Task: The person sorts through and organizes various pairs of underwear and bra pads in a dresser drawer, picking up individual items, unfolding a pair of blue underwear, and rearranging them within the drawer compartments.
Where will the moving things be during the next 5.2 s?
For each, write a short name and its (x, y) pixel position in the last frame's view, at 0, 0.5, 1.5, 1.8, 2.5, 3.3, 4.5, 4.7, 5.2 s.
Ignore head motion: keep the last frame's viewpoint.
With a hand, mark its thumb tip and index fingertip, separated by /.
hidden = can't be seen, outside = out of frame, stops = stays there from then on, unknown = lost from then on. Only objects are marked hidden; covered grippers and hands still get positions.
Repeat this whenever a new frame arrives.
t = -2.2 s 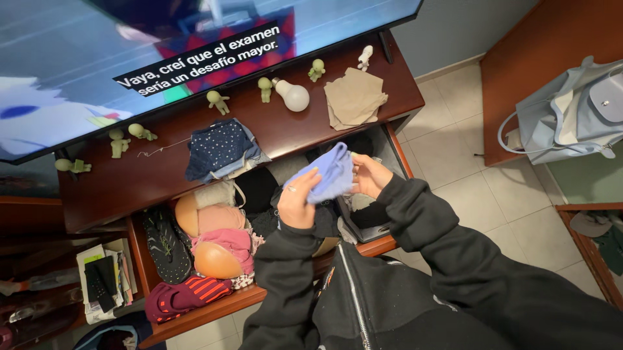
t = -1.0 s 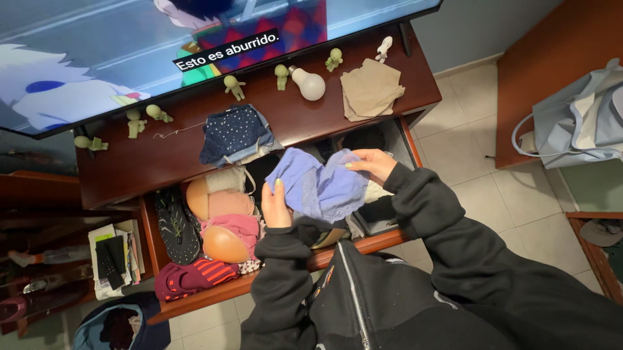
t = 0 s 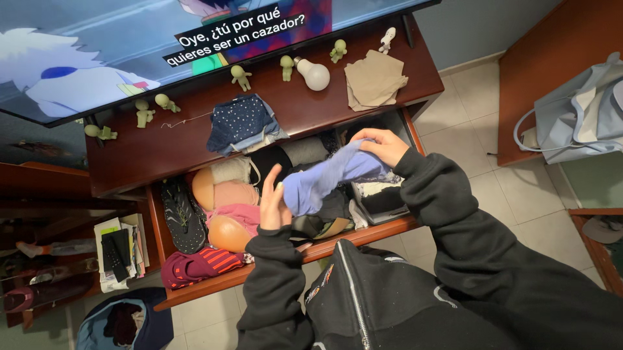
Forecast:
periwinkle blue lace underwear: (329, 177) (344, 185) (314, 177) (311, 185) (309, 184) (324, 184) (318, 179) (317, 184) (312, 174)
left hand: (283, 186)/(281, 172) (296, 194)/(295, 172) (310, 186)/(310, 156) (293, 192)/(295, 164) (271, 213)/(267, 197) (254, 218)/(276, 204) (239, 231)/(228, 231) (235, 223)/(223, 226) (227, 204)/(223, 198)
right hand: (359, 146)/(351, 146) (349, 155)/(343, 160) (332, 189)/(320, 165) (352, 169)/(344, 160) (379, 149)/(363, 157) (379, 144)/(380, 127) (407, 127)/(402, 128) (409, 139)/(403, 135) (391, 142)/(385, 134)

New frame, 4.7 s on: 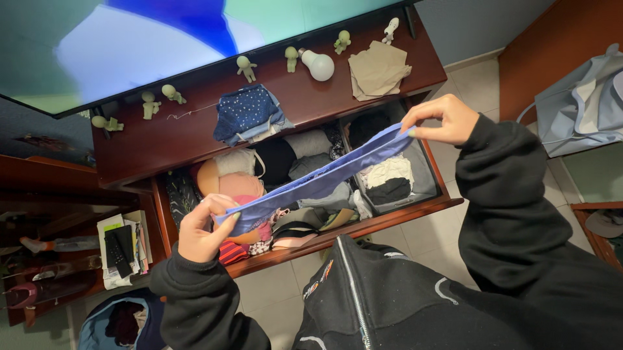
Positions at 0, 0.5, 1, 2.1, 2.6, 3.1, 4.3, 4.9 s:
periwinkle blue lace underwear: (319, 179) (315, 169) (310, 166) (309, 186) (308, 182) (309, 187) (311, 188) (271, 157)
left hand: (238, 218)/(226, 220) (230, 199)/(226, 193) (228, 196)/(222, 191) (286, 228)/(282, 217) (329, 213)/(325, 195) (312, 209)/(293, 205) (282, 193)/(270, 180) (251, 159)/(252, 150)
right hand: (412, 134)/(406, 130) (393, 137)/(388, 129) (378, 124)/(376, 118) (333, 221)/(323, 209) (353, 204)/(350, 200) (307, 166)/(298, 148) (326, 182)/(311, 172) (292, 158)/(279, 130)

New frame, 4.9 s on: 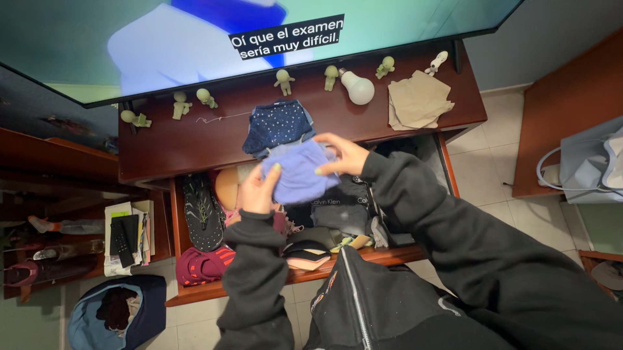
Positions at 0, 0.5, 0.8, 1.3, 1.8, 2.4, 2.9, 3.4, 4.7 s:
periwinkle blue lace underwear: (299, 172) (273, 118) (277, 115) stops
black lace underwear: (411, 220) (411, 220) (411, 220) (411, 220) (411, 220) (398, 204) (394, 188) (361, 188) (361, 192)
left hand: (277, 170)/(279, 161) (247, 107)/(238, 106) (266, 132)/(263, 109) (314, 152)/(319, 134) (377, 219)/(381, 218) (387, 207)/(384, 185) (371, 177)/(371, 177) (333, 164)/(333, 165) (326, 198)/(325, 197)
right hand: (320, 176)/(309, 145) (294, 118)/(299, 94) (301, 122)/(294, 100) (345, 137)/(337, 132) (413, 199)/(411, 197) (399, 195)/(392, 193) (404, 182)/(399, 183) (406, 185)/(407, 186) (400, 187)/(406, 185)

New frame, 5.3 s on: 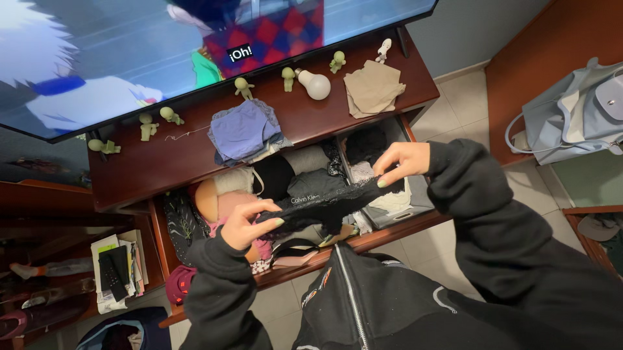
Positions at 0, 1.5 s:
black lace underwear: (326, 208) (323, 184)
left hand: (278, 224)/(278, 215) (270, 238)/(264, 232)
right hand: (382, 186)/(384, 186) (400, 165)/(397, 151)

